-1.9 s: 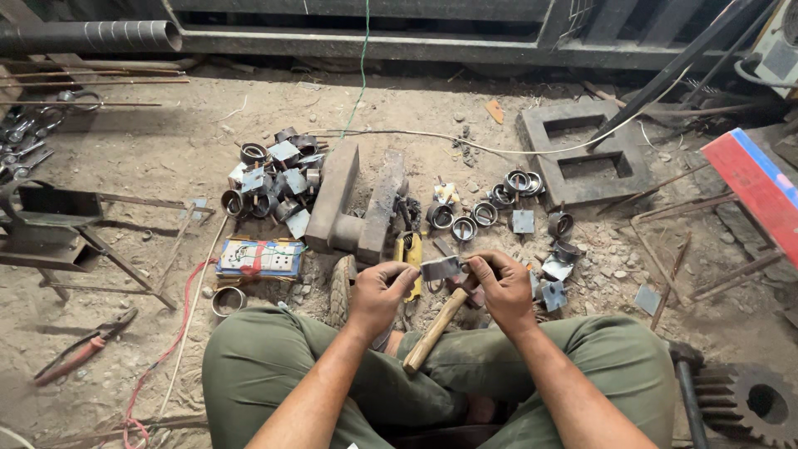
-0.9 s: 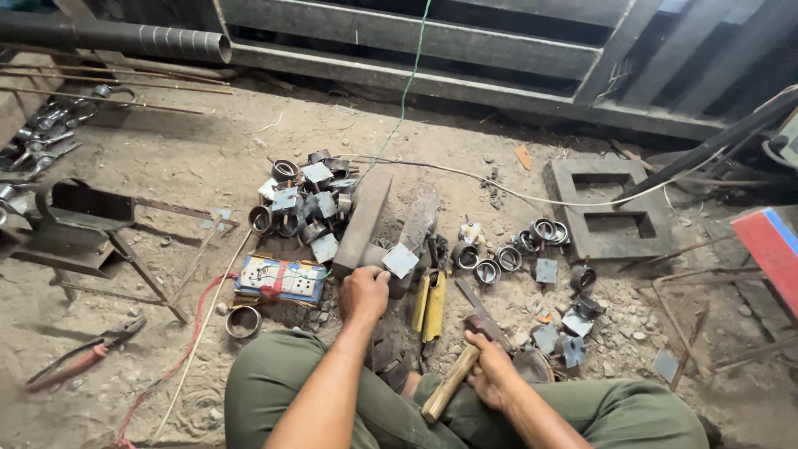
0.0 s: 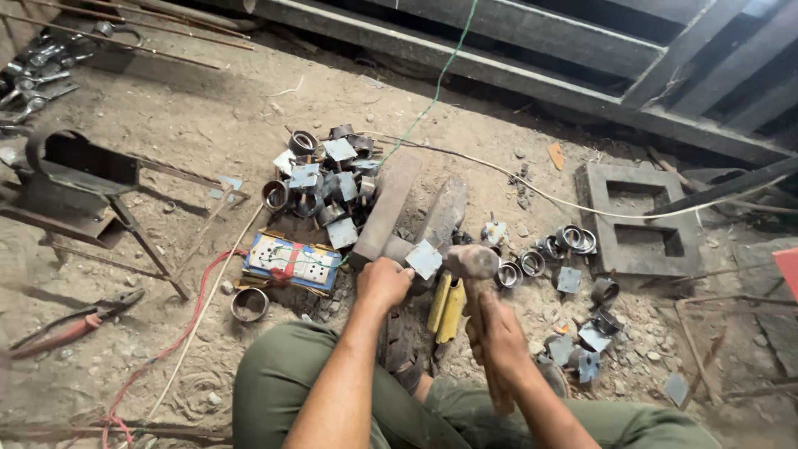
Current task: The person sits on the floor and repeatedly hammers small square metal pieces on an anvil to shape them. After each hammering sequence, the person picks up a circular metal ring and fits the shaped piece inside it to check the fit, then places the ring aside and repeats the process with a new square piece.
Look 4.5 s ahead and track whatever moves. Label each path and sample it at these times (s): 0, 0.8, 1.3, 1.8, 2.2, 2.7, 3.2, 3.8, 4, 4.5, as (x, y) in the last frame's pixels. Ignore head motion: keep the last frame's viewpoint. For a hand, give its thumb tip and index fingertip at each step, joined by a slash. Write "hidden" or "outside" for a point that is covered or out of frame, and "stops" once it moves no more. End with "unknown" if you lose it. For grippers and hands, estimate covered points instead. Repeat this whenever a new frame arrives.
metal ring with square plate and pin: (424, 259) (421, 258) (426, 256) (428, 253) (434, 261) (438, 267) stops
hammer with wooden handle: (485, 318) (471, 300) (465, 291) (458, 279) (465, 289) (472, 291) stops
left hand: (413, 269)/(403, 273) (413, 269)/(402, 273) (415, 268)/(406, 273) (418, 264)/(412, 270) (420, 268)/(410, 274) (427, 275)/(420, 276) (420, 272)/(413, 273) (422, 273)/(409, 273) stops
right hand: (489, 291)/(471, 313) (473, 268)/(460, 293) (465, 259)/(456, 286) (454, 248)/(448, 277) (468, 260)/(456, 285) (477, 257)/(464, 284) (469, 267)/(459, 294) (465, 259)/(456, 286) stops

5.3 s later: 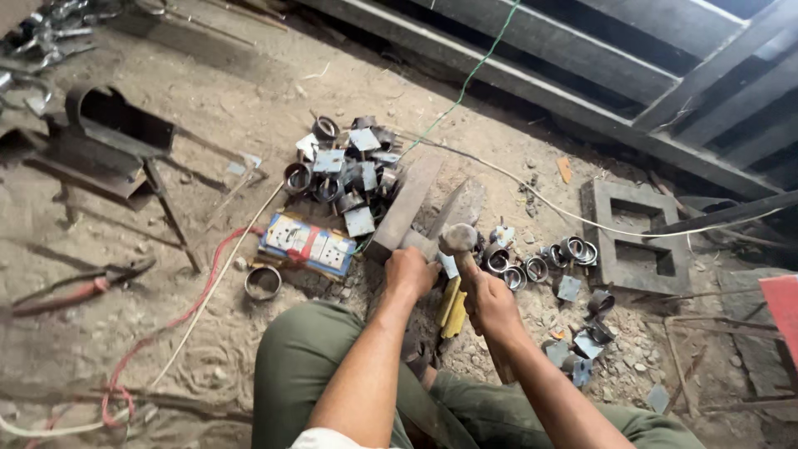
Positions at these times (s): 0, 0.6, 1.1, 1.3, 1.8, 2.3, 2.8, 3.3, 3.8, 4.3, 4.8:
metal ring with square plate and pin: (448, 263) (447, 265) (449, 266) (448, 264) (443, 262) (446, 262) (444, 261) (461, 265) (506, 304) (508, 319) (506, 319)
hammer with wooden handle: (479, 296) (481, 299) (483, 306) (485, 303) (487, 314) (492, 320) (490, 318) (511, 368) (509, 370) (524, 381) (524, 381)
left hand: (441, 266)/(422, 267) (437, 267)/(421, 268) (437, 268)/(418, 266) (436, 267)/(417, 266) (437, 267)/(418, 264) (437, 265)/(419, 263) (434, 266)/(419, 266) (445, 268)/(434, 271) (479, 295)/(470, 313) (479, 302)/(469, 328) (482, 312)/(476, 326)
right hand: (471, 267)/(464, 291) (476, 270)/(465, 295) (475, 276)/(465, 299) (479, 274)/(468, 300) (483, 290)/(474, 313) (491, 292)/(478, 317) (493, 292)/(480, 315) (501, 358)/(499, 359) (513, 343)/(522, 312) (539, 330)/(531, 323) (536, 332)/(530, 324)

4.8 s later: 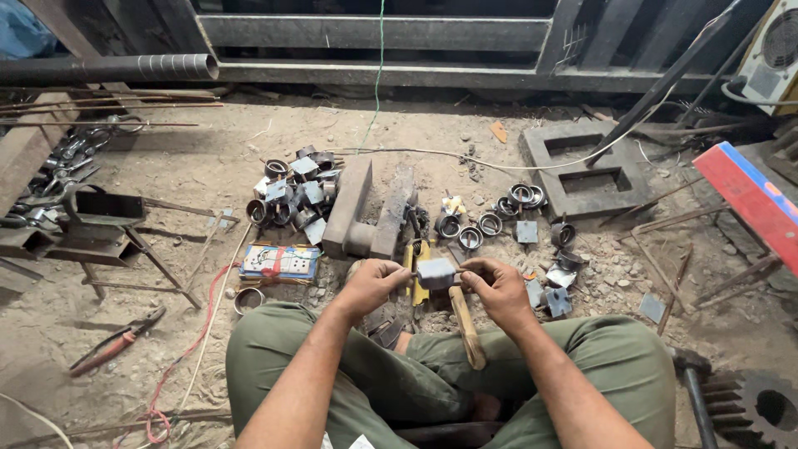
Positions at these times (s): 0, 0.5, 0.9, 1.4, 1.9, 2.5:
left hand: (409, 272)/(411, 286) (411, 281)/(412, 277) (410, 283)/(410, 277) (408, 283)/(407, 275) (405, 281)/(407, 272) (403, 277)/(404, 267)

